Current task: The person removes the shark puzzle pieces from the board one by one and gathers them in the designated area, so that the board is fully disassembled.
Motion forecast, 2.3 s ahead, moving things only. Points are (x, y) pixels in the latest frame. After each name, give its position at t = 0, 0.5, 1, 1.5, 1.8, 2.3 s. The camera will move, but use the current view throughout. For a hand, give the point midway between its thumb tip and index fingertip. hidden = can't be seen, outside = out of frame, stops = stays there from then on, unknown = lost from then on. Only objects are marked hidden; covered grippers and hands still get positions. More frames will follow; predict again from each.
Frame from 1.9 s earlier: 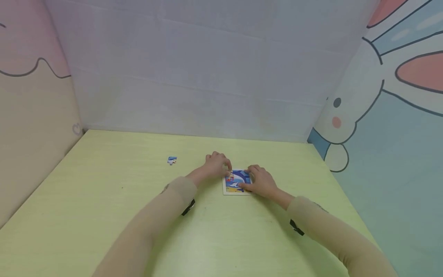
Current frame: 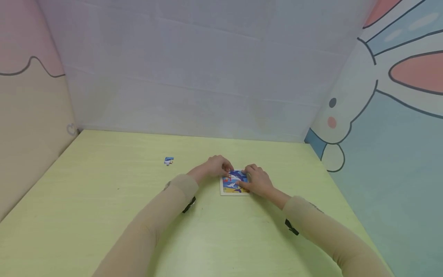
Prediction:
dark blue edge puzzle piece: (235, 174) (234, 174) (234, 175) (231, 172) (225, 167) (206, 159)
left hand: (230, 173) (229, 174) (229, 175) (226, 171) (219, 165) (200, 157)

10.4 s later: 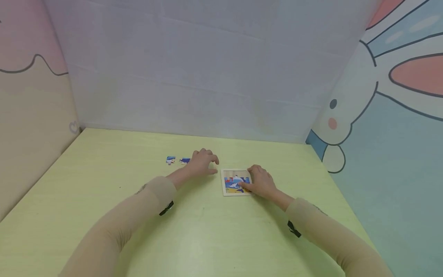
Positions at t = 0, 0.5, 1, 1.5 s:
left hand: (216, 169) (227, 181) stops

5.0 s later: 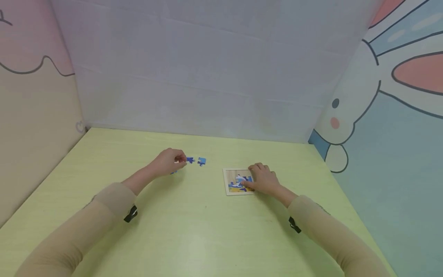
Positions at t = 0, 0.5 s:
left hand: (185, 164) (213, 164)

